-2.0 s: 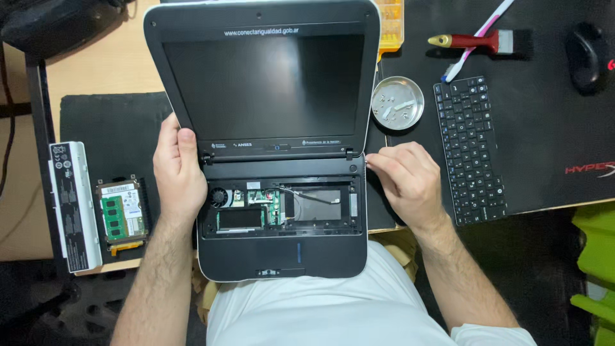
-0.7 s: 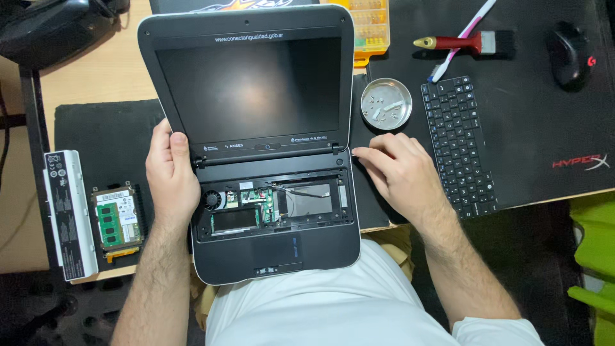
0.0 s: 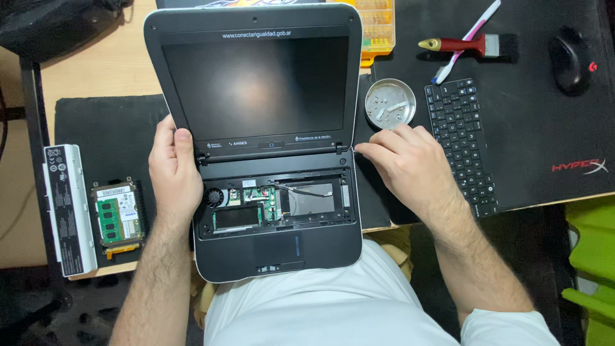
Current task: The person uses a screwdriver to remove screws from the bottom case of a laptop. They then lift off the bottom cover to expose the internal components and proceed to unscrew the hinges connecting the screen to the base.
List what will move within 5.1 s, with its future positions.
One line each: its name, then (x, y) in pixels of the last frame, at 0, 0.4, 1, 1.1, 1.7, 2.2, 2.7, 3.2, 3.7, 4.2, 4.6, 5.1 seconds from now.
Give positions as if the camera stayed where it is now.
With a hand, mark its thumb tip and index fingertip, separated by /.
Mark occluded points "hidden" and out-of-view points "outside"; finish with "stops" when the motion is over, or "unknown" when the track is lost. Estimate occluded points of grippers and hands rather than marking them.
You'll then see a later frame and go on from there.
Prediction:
orange-handled screwdriver: (358, 151) (361, 150) (366, 148) (382, 152) (402, 149) (398, 139) (398, 139) (392, 140) (397, 135) (390, 150) (395, 147) (366, 154)
right hand: (367, 151)/(362, 151) (366, 152)/(363, 153) (370, 147)/(363, 145) (379, 157)/(372, 149) (375, 150)/(405, 145) (382, 140)/(388, 133) (380, 138)/(388, 134) (364, 146)/(381, 139) (374, 138)/(385, 134) (361, 153)/(378, 145) (374, 147)/(391, 134) (368, 153)/(368, 153)

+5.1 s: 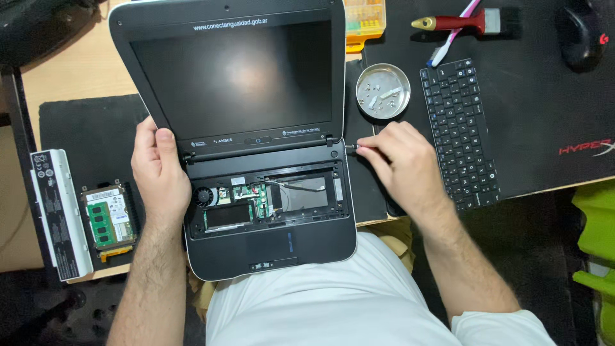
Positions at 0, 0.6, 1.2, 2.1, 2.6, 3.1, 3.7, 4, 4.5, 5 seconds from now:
open black netbook laptop: (253, 136) (232, 128) (231, 126) (231, 128) (231, 128) (233, 128) (234, 127) (234, 128) (236, 130) (230, 120)
orange-handled screwdriver: (357, 146) (351, 144) (338, 163) (338, 164) (337, 165) hidden hidden hidden hidden hidden
black laptop palmrest cover: (269, 218) (254, 206) (254, 201) (252, 202) (253, 201) (254, 200) (256, 199) (254, 200) (252, 200) (258, 182)
left hand: (160, 129)/(171, 118) (136, 125)/(146, 116) (168, 173)/(134, 138) (186, 198)/(151, 160) (193, 200)/(150, 159) (245, 266)/(167, 188) (251, 262)/(173, 191) (251, 260)/(172, 193) (253, 260)/(175, 190) (268, 242)/(183, 184)
right hand: (360, 146)/(360, 146) (357, 145)/(355, 142) (349, 164)/(343, 162) (341, 170)/(338, 171) (344, 166)/(339, 163) (360, 195)/(351, 193) (372, 193)/(354, 196) (349, 209)/(354, 222) (352, 202)/(348, 199) (358, 174)/(351, 168)

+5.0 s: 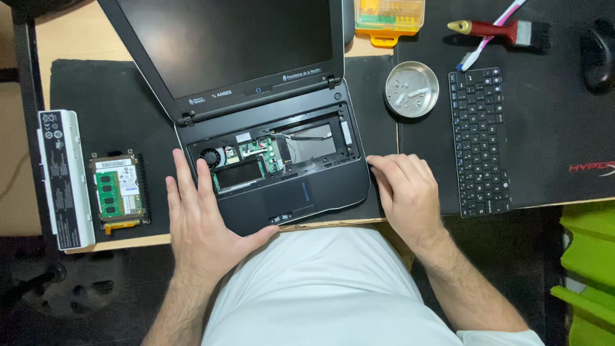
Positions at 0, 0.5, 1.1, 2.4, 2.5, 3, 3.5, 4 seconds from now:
open black netbook laptop: (254, 98) (250, 95) (248, 94) (252, 102) (253, 104) (262, 110) (257, 106) (196, 134)
orange-handled screwdriver: hidden (376, 184) hidden (394, 204) (388, 212) (305, 230) (363, 223) (367, 194)
black laptop palmrest cover: (275, 165) (277, 160) (278, 159) (280, 159) (280, 159) (296, 155) (296, 158) (286, 158)
left hand: (278, 228)/(200, 160) (285, 223)/(206, 160) (286, 223)/(208, 159) (249, 238)/(213, 179) (248, 239)/(215, 185) (287, 251)/(249, 208) (266, 240)/(242, 210) (302, 250)/(273, 241)
right hand: (376, 168)/(371, 161) (383, 191)/(378, 181) (397, 196)/(392, 202) (385, 200)/(381, 196) (374, 210)/(373, 199) (319, 244)/(307, 230) (356, 225)/(342, 211) (359, 190)/(346, 178)

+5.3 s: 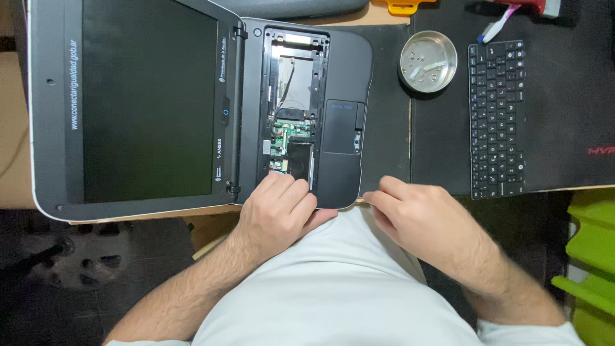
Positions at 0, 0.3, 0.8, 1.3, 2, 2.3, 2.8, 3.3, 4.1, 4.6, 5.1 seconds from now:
open black netbook laptop: (207, 111) (207, 110) (206, 110) (208, 110) (208, 108) (226, 89) (269, 87) (278, 90) (275, 90) (275, 96) (273, 95)
orange-handled screwdriver: (363, 200) (366, 201) (371, 202) (398, 202) (380, 180) (422, 145) (400, 116) (414, 135) stops
black laptop palmrest cover: (306, 117) (307, 118) (305, 115) (308, 119) (308, 131) (302, 137) (296, 168) stops
left hand: (337, 212)/(306, 210) (337, 212)/(306, 211) (336, 213)/(306, 211) (310, 228)/(289, 231) (171, 199)/(176, 177) (139, 142)/(126, 121) (156, 70)/(156, 57) (195, 141)/(165, 98) (194, 152)/(177, 111) (266, 243)/(208, 193) (259, 246)/(208, 201)
right hand: (379, 206)/(377, 206) (373, 204)/(371, 206) (369, 202)/(363, 201) (390, 197)/(380, 191) (380, 183)/(373, 182) (420, 146)/(417, 136) (398, 125)/(392, 120) (330, 220)/(314, 170) (332, 221)/(314, 171) (322, 222)/(312, 176) (320, 223)/(311, 178)

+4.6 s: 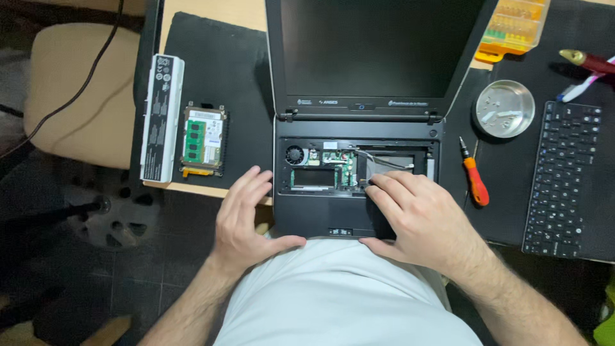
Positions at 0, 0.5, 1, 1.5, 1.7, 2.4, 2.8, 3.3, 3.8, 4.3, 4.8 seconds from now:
open black netbook laptop: (362, 111) (361, 111) (361, 110) (362, 111) (362, 110) (363, 109) (363, 108) (359, 107) (359, 104) (361, 93) (363, 92)
orange-handled screwdriver: (474, 175) (474, 175) (474, 175) (474, 175) (474, 175) (474, 175) (474, 175) (472, 176) (467, 168) (271, 120) (266, 119)
left hand: (314, 244)/(273, 185) (307, 245)/(270, 192) (307, 244)/(272, 191) (303, 245)/(272, 194) (301, 248)/(271, 193) (299, 247)/(269, 191) (300, 240)/(269, 189) (297, 240)/(269, 181) (296, 241)/(269, 179) (303, 240)/(270, 178) (305, 239)/(271, 178)
right hand: (369, 238)/(370, 191) (367, 237)/(369, 193) (369, 237)/(368, 193) (364, 239)/(368, 189) (363, 241)/(369, 188) (363, 241)/(368, 190) (360, 242)/(366, 186) (472, 195)/(483, 177) (492, 175)/(488, 151) (263, 135)/(263, 120) (264, 134)/(255, 117)

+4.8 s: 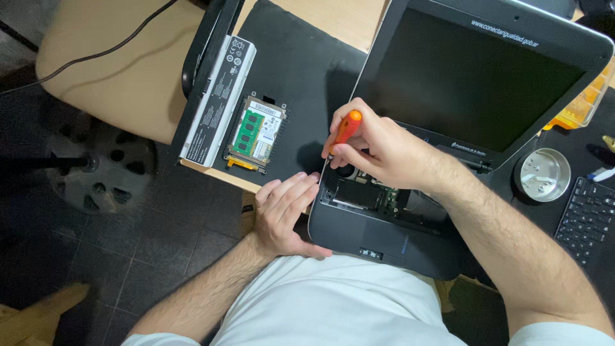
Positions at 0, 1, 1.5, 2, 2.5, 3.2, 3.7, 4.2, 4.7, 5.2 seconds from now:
open black netbook laptop: (434, 130) (436, 128) (434, 132) (433, 139) (436, 143) (445, 143) stops
orange-handled screwdriver: (344, 134) (340, 143) (339, 120) (511, 213) (523, 224) stops
black laptop palmrest cover: (392, 213) (392, 213) (392, 213) (392, 213) (392, 213) (392, 230) (397, 238) (404, 239) (383, 240) (582, 292)
left hand: (341, 256)/(319, 188) (337, 257)/(318, 189) (337, 264)/(319, 189) (336, 267)/(320, 190) (341, 272)/(324, 193) (312, 280)/(326, 192) (322, 219)/(328, 189) (319, 200)/(331, 188) (304, 207)/(296, 217) (370, 207)/(371, 186)
right hand: (336, 147)/(330, 128) (331, 161)/(324, 142) (328, 138)/(321, 94) (499, 227)/(518, 191) (391, 277)/(416, 217) (404, 301)/(423, 246) (401, 306)/(426, 253) (406, 306)/(434, 253) (401, 286)/(428, 245) (461, 301)/(557, 257)

